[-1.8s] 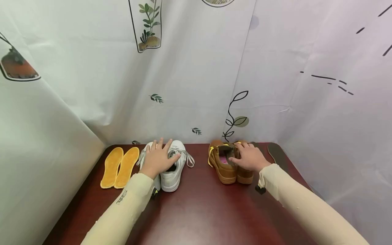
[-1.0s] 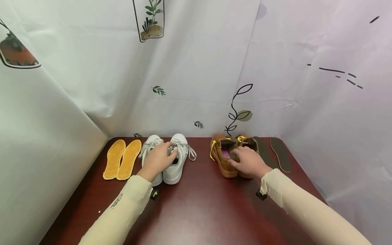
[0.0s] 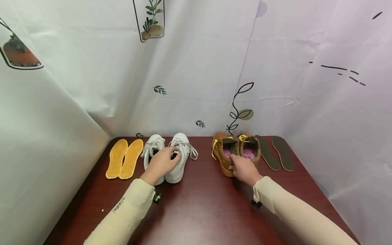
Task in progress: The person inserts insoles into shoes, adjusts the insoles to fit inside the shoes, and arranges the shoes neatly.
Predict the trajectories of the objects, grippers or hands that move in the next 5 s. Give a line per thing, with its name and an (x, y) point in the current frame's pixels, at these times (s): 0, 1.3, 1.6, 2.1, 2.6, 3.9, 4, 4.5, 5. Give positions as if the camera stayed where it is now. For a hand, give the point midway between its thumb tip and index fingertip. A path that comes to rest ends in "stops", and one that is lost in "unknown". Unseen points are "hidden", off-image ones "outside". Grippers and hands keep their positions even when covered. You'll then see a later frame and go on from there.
brown shoe with yellow laces: (225, 154) (226, 153) (220, 156) (213, 162) (209, 165) (207, 166) (207, 166) (208, 168) (209, 169)
left hand: (176, 153) (200, 162) (203, 163) (202, 164) (200, 168) (197, 163) (196, 161) (196, 153) (199, 153)
right hand: (229, 167) (226, 167) (221, 169) (211, 176) (205, 180) (202, 181) (202, 181) (207, 180) (232, 165)

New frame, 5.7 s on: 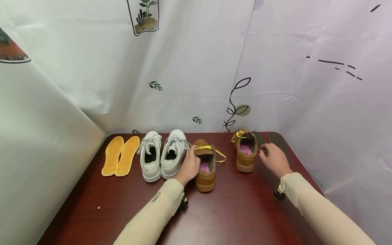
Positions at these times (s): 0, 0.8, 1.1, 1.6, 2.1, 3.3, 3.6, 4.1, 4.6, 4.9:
dark olive insole: (260, 143) (261, 147) (262, 149) (262, 154) (264, 157) (272, 154) (273, 152) (263, 148) (237, 163) (226, 172)
right hand: (260, 151) (259, 162) (263, 163) (262, 160) (264, 161) (275, 157) (275, 153) (264, 151) (239, 165) (230, 174)

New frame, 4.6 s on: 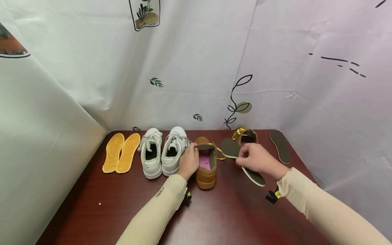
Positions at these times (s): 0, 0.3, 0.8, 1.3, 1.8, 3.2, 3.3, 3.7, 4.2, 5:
dark olive insole: (241, 161) (232, 169) (224, 168) (217, 164) (213, 161) (209, 160) (209, 160) (207, 159) stops
right hand: (240, 163) (231, 172) (223, 173) (216, 169) (211, 166) (206, 166) (206, 165) (205, 169) (210, 169) (204, 169)

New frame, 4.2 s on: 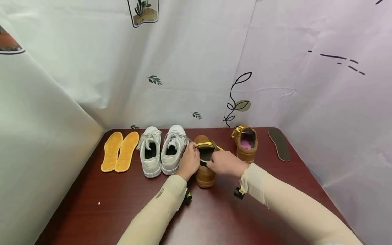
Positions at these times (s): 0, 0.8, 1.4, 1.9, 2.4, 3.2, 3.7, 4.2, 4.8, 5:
dark olive insole: (206, 157) (206, 157) (205, 156) (204, 154) (205, 156) (207, 158) (205, 161) (206, 164) stops
left hand: (194, 149) (195, 148) (195, 148) (195, 148) (195, 148) (195, 147) (194, 146) (190, 160) (191, 166) (194, 164)
right hand: (211, 167) (204, 168) (205, 165) (202, 164) (204, 170) (203, 181) (203, 185) (203, 188) (204, 189) (207, 186)

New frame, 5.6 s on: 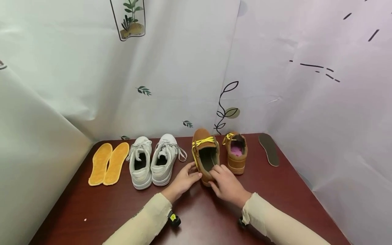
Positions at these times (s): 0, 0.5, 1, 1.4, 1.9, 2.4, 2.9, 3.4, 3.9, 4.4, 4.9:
brown shoe with yellow laces: (206, 155) (212, 151) (215, 149) (215, 149) (217, 153) (214, 157) stops
brown shoe with yellow laces: (236, 153) (236, 153) (236, 153) (236, 153) (236, 153) (236, 153) (237, 149) (237, 150) (238, 149) (239, 148) (241, 146)
dark olive insole: (208, 161) (213, 156) (215, 154) (216, 154) (219, 152) hidden hidden hidden hidden hidden hidden
left hand: (196, 169) (202, 165) (205, 168) (208, 169) (211, 169) (209, 174) (203, 175) (199, 177) (197, 178) stops
right hand: (207, 182) (211, 176) (214, 173) (216, 172) (218, 169) (220, 162) (232, 163) (232, 167) (235, 171) (234, 174) (236, 171)

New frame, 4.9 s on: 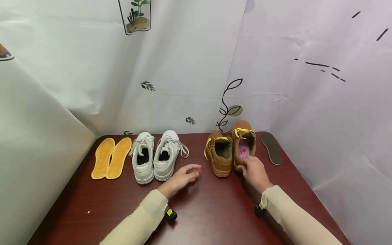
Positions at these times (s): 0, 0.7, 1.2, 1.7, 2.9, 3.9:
brown shoe with yellow laces: (244, 144) (241, 138) (235, 137) (210, 144) (196, 167) (197, 167)
left hand: (197, 173) (198, 171) (198, 170) (196, 162) (190, 173) (188, 159)
right hand: (239, 168) (238, 167) (233, 166) (211, 177) (194, 191) (192, 189)

